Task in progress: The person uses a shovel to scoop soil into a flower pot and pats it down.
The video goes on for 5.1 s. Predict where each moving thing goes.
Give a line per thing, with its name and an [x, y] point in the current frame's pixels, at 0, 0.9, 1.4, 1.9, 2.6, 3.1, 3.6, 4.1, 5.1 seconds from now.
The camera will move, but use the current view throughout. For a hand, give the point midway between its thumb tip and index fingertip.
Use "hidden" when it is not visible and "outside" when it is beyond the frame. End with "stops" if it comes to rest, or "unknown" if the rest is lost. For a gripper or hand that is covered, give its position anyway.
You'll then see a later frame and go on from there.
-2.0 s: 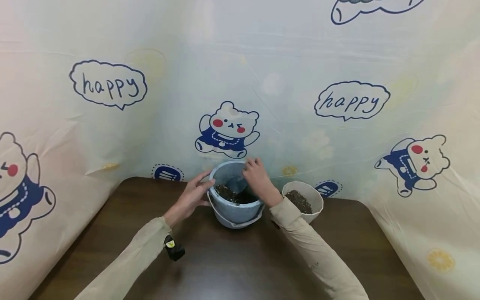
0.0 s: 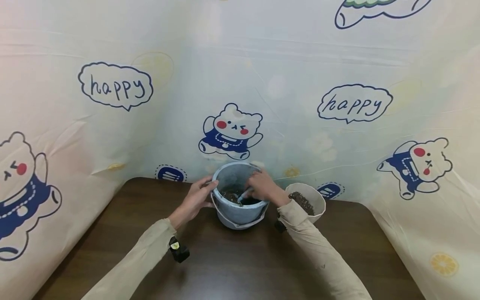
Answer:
small light blue shovel: [243, 196] [243, 195] [244, 191] [246, 190] [256, 185] [268, 179] [291, 179] [309, 181] [327, 188]
right hand: [238, 195] [238, 195] [242, 189] [245, 187] [260, 184] [272, 181] [295, 181] [314, 183] [330, 183]

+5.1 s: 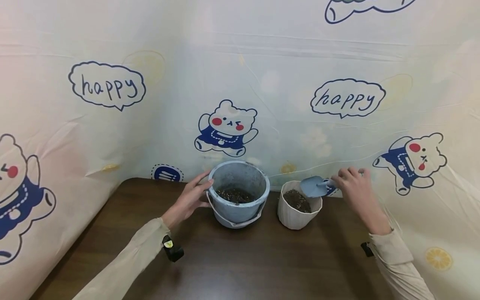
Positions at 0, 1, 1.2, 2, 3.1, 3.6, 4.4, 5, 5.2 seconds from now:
small light blue shovel: [323, 185] [292, 173] [280, 173] [247, 189] [244, 194] [242, 195] [242, 195] [242, 189] [243, 190]
right hand: [326, 181] [301, 172] [289, 172] [251, 180] [243, 192] [240, 193] [240, 191] [242, 187] [244, 187]

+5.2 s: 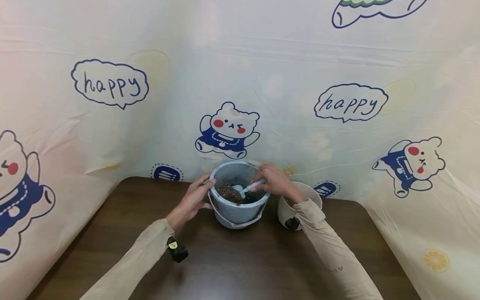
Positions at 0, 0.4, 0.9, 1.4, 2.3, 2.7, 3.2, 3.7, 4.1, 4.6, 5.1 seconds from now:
small light blue shovel: [244, 190] [247, 186] [253, 183] [271, 176] [316, 182] [323, 186] [319, 180] [309, 168] [285, 169] [255, 175] [247, 182]
right hand: [244, 187] [247, 186] [257, 183] [275, 179] [320, 185] [327, 184] [326, 177] [316, 169] [293, 169] [261, 170] [252, 173]

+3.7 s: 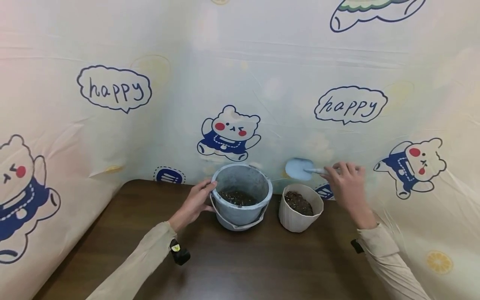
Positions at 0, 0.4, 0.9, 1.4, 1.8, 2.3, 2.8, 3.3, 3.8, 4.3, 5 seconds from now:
small light blue shovel: [310, 170] [286, 170] [256, 176] [248, 184] [244, 190] [240, 195] [241, 197] [243, 194] [245, 192] [247, 188] [255, 185]
right hand: [317, 171] [294, 171] [263, 172] [253, 175] [245, 185] [241, 193] [240, 194] [243, 191] [245, 189] [249, 185] [260, 183]

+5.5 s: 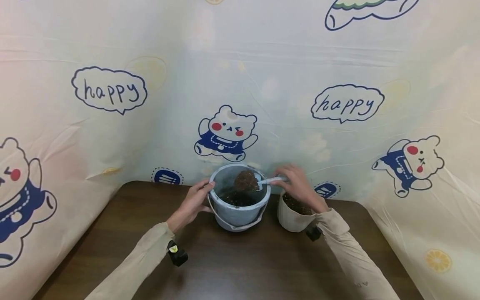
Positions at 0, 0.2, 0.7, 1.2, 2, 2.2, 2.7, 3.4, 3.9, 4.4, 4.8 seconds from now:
small light blue shovel: [260, 182] [267, 180] [288, 179] [310, 185] [320, 179] [316, 169] [269, 172] [251, 189] [248, 197] [246, 202] [244, 201]
right hand: [265, 181] [273, 180] [295, 179] [318, 186] [327, 174] [326, 170] [275, 169] [251, 177] [247, 191] [244, 197] [242, 195]

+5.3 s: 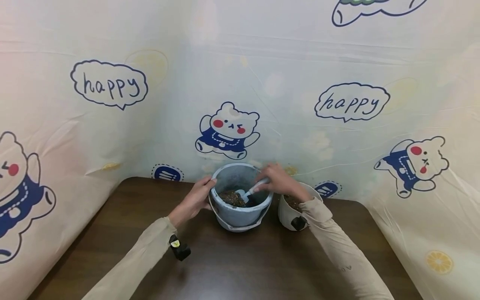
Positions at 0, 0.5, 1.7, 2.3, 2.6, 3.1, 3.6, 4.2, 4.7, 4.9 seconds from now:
small light blue shovel: [247, 193] [250, 189] [279, 175] [308, 178] [316, 182] [326, 180] [318, 196] [315, 199] [316, 198] [314, 194]
right hand: [248, 188] [252, 185] [284, 176] [313, 179] [324, 181] [334, 177] [325, 195] [321, 197] [323, 193] [320, 187]

